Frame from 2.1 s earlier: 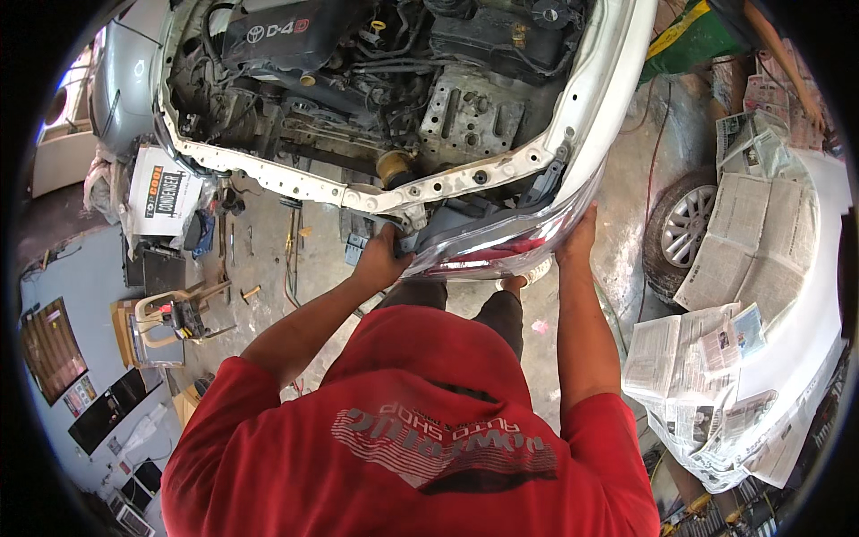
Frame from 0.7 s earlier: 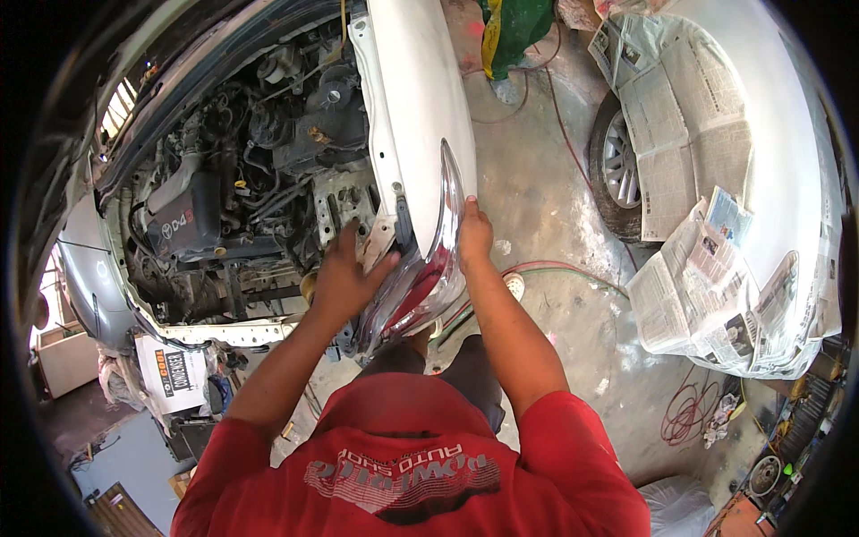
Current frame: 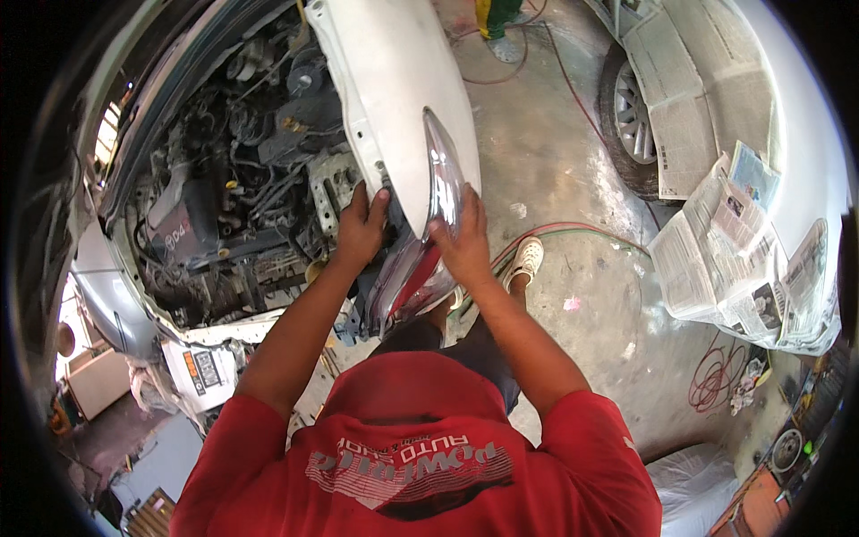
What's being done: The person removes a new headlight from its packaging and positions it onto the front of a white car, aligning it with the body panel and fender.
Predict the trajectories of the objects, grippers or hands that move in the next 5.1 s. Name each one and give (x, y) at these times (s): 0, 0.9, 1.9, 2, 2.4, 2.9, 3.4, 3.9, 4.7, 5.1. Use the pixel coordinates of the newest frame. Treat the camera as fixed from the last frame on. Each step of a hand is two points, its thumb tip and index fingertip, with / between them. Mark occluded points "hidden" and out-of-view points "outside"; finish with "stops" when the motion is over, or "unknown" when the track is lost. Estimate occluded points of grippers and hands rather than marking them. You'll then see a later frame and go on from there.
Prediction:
clear chrome headlight assembly: (419, 262) (413, 266) (399, 278) (399, 280) (418, 273) (415, 262) (425, 258) (408, 278) (398, 288) (400, 283)
left hand: (384, 190)/(375, 185) (388, 195)/(376, 183) (417, 215)/(392, 173) (419, 213)/(394, 172) (422, 204)/(397, 170) (417, 197)/(394, 171) (418, 196)/(401, 182) (415, 194)/(378, 184) (408, 195)/(361, 188) (406, 186)/(367, 183)
right hand: (438, 216)/(470, 187) (429, 232)/(459, 185) (403, 187)/(456, 131) (403, 183)/(457, 129) (411, 180)/(459, 124) (402, 165)/(341, 123) (413, 175)/(379, 155) (411, 165)/(367, 152) (395, 154)/(397, 152) (397, 162)/(394, 154)

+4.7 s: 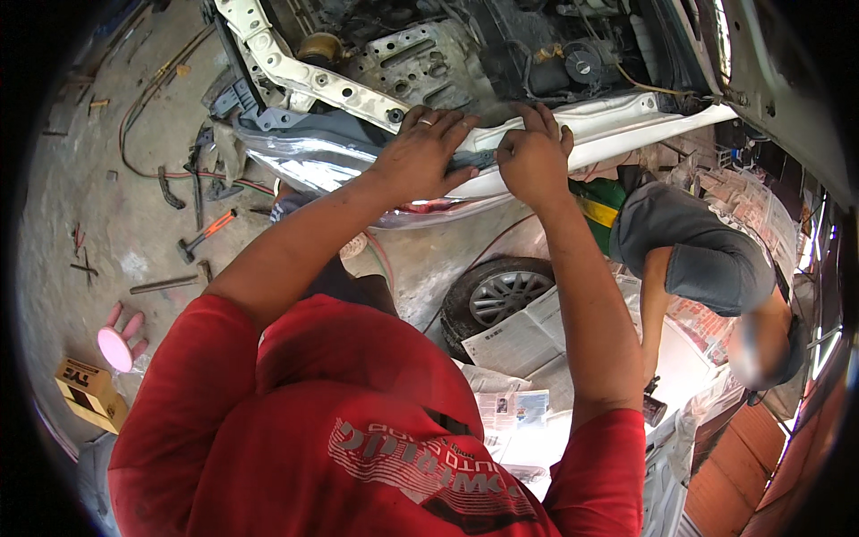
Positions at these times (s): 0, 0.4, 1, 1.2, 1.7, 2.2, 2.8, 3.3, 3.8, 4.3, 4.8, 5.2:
clear chrome headlight assembly: (352, 168) (354, 167) (346, 168) (340, 178) (339, 175) (351, 178) (357, 180) (366, 178) (344, 178) (352, 180) (374, 186) (402, 198)
left hand: (472, 169)/(474, 117) (478, 163)/(472, 117) (486, 165)/(476, 132) (489, 167)/(478, 137) (488, 164)/(478, 132) (282, 136)/(262, 97) (304, 136)/(287, 119) (300, 135)/(281, 103) (239, 120)/(257, 131) (244, 123)/(247, 145) (210, 179)/(202, 161) (294, 187)/(319, 141)
right hand: (508, 150)/(507, 150) (499, 152)/(505, 147) (502, 165)/(503, 126) (502, 166)/(501, 131) (503, 164)/(502, 129) (501, 162)/(503, 126) (506, 166)/(509, 129) (510, 169)/(513, 131) (493, 153)/(502, 122) (483, 149)/(505, 119) (452, 275)/(472, 270) (313, 324)/(308, 324)

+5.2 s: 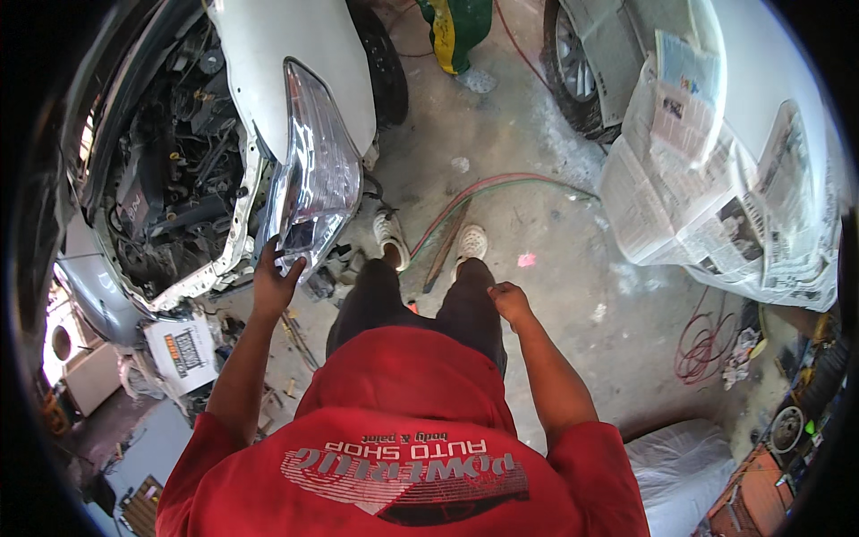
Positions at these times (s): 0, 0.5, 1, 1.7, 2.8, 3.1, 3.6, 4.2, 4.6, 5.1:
clear chrome headlight assembly: (315, 181) (317, 169) (317, 157) (310, 163) (295, 168) (262, 182) (240, 195) (237, 201) (253, 191) (314, 153)
left hand: (302, 262)/(277, 237) (294, 244)/(256, 194) (307, 242)/(262, 180) (300, 239)/(249, 186) (277, 250)/(237, 192) (246, 269)/(224, 220) (230, 267)/(228, 255) (235, 276)/(238, 269) (250, 280)/(253, 264) (313, 259)/(273, 200)
right hand: (488, 285)/(492, 289) (397, 192)/(388, 202) (371, 162)/(362, 168) (374, 159)/(356, 160) (375, 160)/(354, 155) (374, 160)/(351, 157) (375, 159)/(348, 158) (368, 166)/(351, 167) (382, 153)/(352, 159) (390, 144)/(369, 156)

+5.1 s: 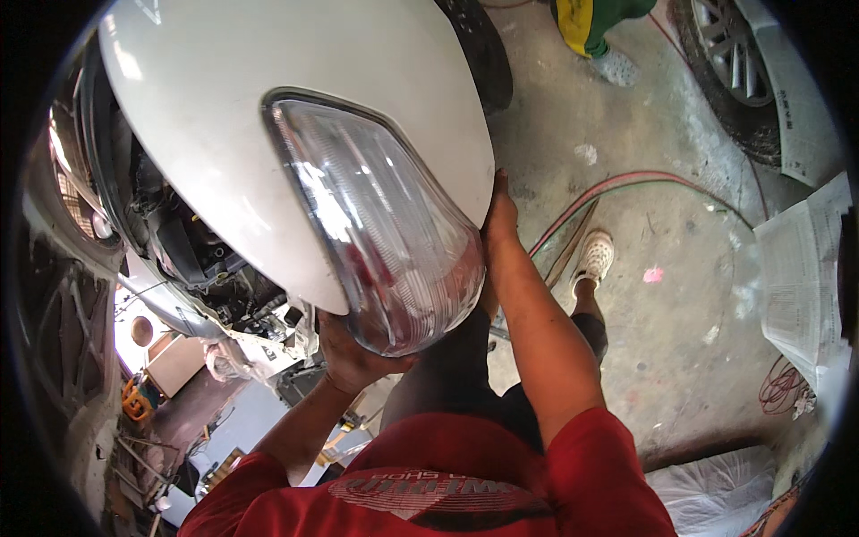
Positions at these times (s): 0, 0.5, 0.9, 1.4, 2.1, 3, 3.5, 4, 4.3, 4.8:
clear chrome headlight assembly: (389, 235) (421, 226) (456, 243) (487, 263) (475, 280) (344, 325) (447, 272) (419, 250) (417, 245) (412, 251)
left hand: (412, 357)/(341, 291) (426, 347)/(338, 283) (431, 348)/(351, 275) (433, 356)/(361, 278) (422, 361)/(361, 294) (343, 278)/(324, 243) (333, 271)/(313, 244) (310, 260)/(310, 239) (312, 254)/(314, 238) (318, 252)/(314, 236)
right hand: (506, 168)/(472, 177) (499, 163)/(470, 167) (513, 165)/(498, 170) (524, 130)/(504, 139) (494, 144)/(478, 159) unknown

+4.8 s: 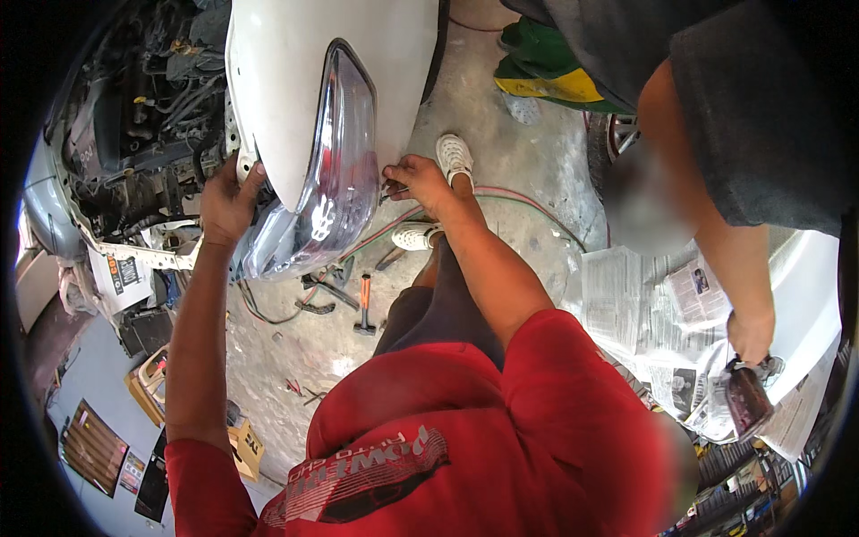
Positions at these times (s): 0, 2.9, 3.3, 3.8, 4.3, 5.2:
clear chrome headlight assembly: (325, 188) (336, 223) (336, 215) (360, 216) (363, 222) (338, 221)
left hand: (262, 163)/(253, 151) (260, 194)/(227, 176) (264, 295)/(273, 295) (246, 248)/(248, 259) (262, 252)/(260, 256) (252, 298)/(238, 284)
right hand: (386, 169)/(389, 175) (437, 102)/(448, 117) (465, 120)/(471, 134) (457, 145)/(440, 150) (445, 137)/(428, 140) (420, 127)/(400, 126)

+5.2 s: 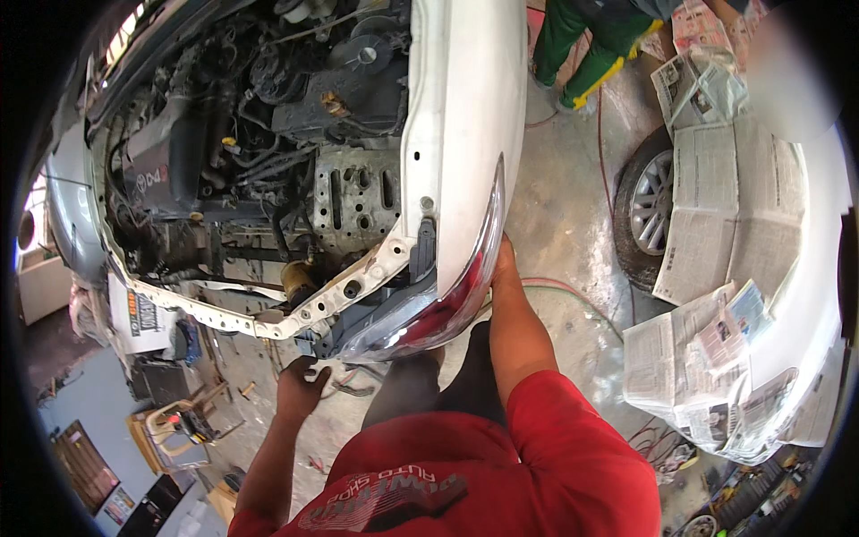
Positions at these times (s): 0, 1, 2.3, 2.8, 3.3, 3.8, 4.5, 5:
clear chrome headlight assembly: (432, 306) (457, 289) (434, 318) (391, 337) (395, 346) (390, 347) (413, 403) (423, 467)
left hand: (333, 370)/(315, 354) (445, 273)/(396, 236) (467, 278)/(409, 256) (487, 274)/(424, 257) (488, 284)/(426, 256) (488, 305)/(447, 298) (466, 352)/(438, 359) (439, 446)/(429, 439)
right hand: (501, 225)/(482, 222) (426, 243)/(426, 218) (420, 227)/(418, 211) (438, 221)/(435, 206) (445, 226)/(446, 207) (449, 232)/(443, 212) (444, 221)/(432, 194) (455, 395)/(396, 385)

